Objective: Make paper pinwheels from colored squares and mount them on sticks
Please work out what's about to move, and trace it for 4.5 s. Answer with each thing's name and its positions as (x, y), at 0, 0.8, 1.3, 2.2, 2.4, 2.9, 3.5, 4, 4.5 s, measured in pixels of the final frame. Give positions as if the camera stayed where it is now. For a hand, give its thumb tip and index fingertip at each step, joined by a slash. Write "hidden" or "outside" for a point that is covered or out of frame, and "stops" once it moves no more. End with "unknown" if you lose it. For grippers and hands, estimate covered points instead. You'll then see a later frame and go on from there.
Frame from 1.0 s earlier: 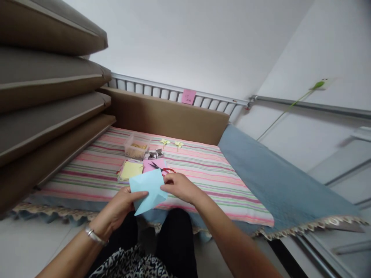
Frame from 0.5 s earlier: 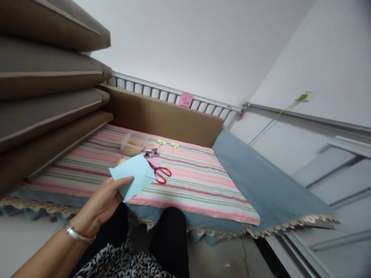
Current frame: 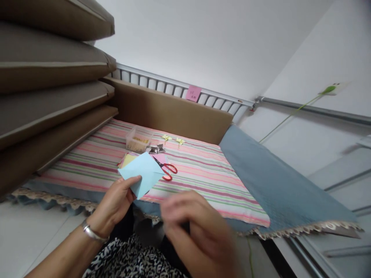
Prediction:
light blue paper pinwheel: (141, 174) (145, 182) (147, 185) (150, 191) (156, 204) (158, 209) (158, 198) (151, 193) (149, 193)
left hand: (144, 177)/(145, 169) (150, 182)/(151, 176) (152, 185)/(155, 180) (154, 192)/(155, 186) (156, 203)/(161, 195) (158, 208)/(162, 204) (159, 198)/(159, 201) (154, 192)/(153, 193) (153, 191)/(152, 189)
right hand: (165, 213)/(152, 206) (153, 198)/(149, 198) (155, 194)/(155, 197) (162, 189)/(167, 176) (160, 197)/(164, 171) (160, 208)/(152, 185) (161, 197)/(161, 176) (164, 191)/(164, 173) (157, 208)/(150, 207)

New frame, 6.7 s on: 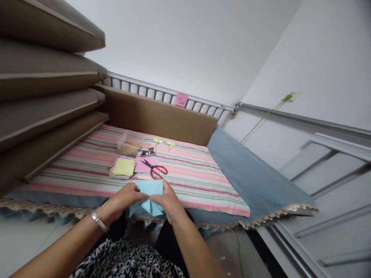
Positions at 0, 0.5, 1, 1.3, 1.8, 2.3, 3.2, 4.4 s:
light blue paper pinwheel: (148, 197) (151, 187) (146, 186) (143, 185) (144, 189) (146, 192) stops
left hand: (151, 195)/(148, 196) (150, 190)/(151, 186) (146, 187)/(146, 187) (142, 185)/(141, 185) (145, 191)/(144, 190) (147, 194)/(147, 194) (146, 192)/(147, 192) (148, 194)/(148, 196)
right hand: (150, 196)/(155, 178) (152, 188)/(161, 172) (151, 188)/(155, 177) (155, 203)/(148, 194) (149, 198)/(146, 198) (147, 193)/(147, 194) (148, 191)/(146, 192) (149, 193)/(147, 190)

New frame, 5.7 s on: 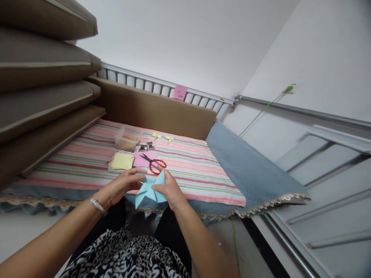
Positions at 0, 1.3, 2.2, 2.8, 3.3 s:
light blue paper pinwheel: (151, 190) (145, 182) (146, 187) (144, 186) (147, 179)
left hand: (147, 180)/(149, 178) (144, 181)/(144, 183) (147, 185)/(146, 189) (144, 184)/(143, 188) (146, 176)/(143, 180)
right hand: (151, 187)/(155, 167) (152, 190)/(147, 190) (147, 186)/(149, 190) (150, 184)/(152, 182) (148, 183)/(149, 184)

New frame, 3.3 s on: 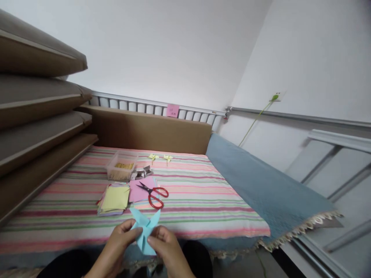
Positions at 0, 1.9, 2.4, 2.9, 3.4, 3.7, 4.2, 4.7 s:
light blue paper pinwheel: (146, 229) hidden (120, 167) (130, 170) (126, 170) (128, 171) (136, 176) (136, 176)
small metal thumbtack: hidden hidden hidden (143, 195) (137, 198) (138, 196) (146, 186) (146, 183)
right hand: (147, 238)/(148, 235) (140, 176)/(141, 176) (147, 187)/(145, 189) (146, 193)/(143, 194) (139, 196)/(137, 198) (140, 194)/(139, 195) (147, 185)/(148, 185) (148, 178)/(149, 180)

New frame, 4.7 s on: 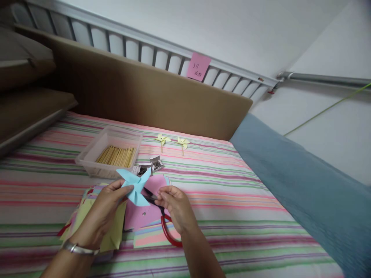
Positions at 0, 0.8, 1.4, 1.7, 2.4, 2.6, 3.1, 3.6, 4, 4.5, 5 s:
light blue paper pinwheel: (136, 186) (141, 186) (150, 190) (153, 195) (155, 198) (155, 198) (155, 200) (156, 205) stops
small metal thumbtack: (156, 200) (158, 200) (156, 198) (154, 200) (155, 200) (155, 201) (156, 203) (157, 206) stops
left hand: (137, 186)/(135, 186) (141, 186)/(140, 184) (148, 189)/(146, 194) (155, 194)/(151, 200) (154, 197)/(153, 201) (154, 196)/(153, 200) (154, 200)/(151, 206) (157, 204)/(154, 209) stops
right hand: (160, 192)/(161, 191) (164, 189)/(164, 190) (160, 197)/(156, 200) (159, 200)/(154, 203) (159, 201)/(155, 204) (159, 201)/(155, 204) (159, 203)/(157, 204) (158, 207)/(159, 208) stops

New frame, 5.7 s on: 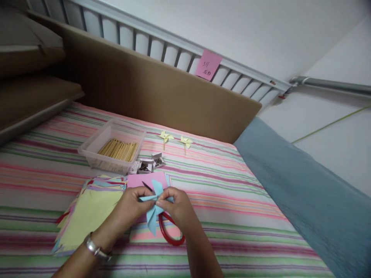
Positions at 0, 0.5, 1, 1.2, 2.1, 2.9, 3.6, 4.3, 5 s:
light blue paper pinwheel: (156, 202) (157, 203) (156, 204) (156, 204) (155, 198) (133, 272) hidden hidden hidden
left hand: (156, 201)/(154, 203) (158, 203)/(155, 200) (158, 203)/(155, 200) (157, 203)/(154, 200) (156, 199)/(153, 199) (126, 266)/(125, 270) unknown
right hand: (158, 201)/(160, 202) (159, 203)/(161, 204) (158, 203)/(161, 204) (158, 203)/(160, 204) (160, 201)/(156, 189) (153, 253)/(155, 227) unknown

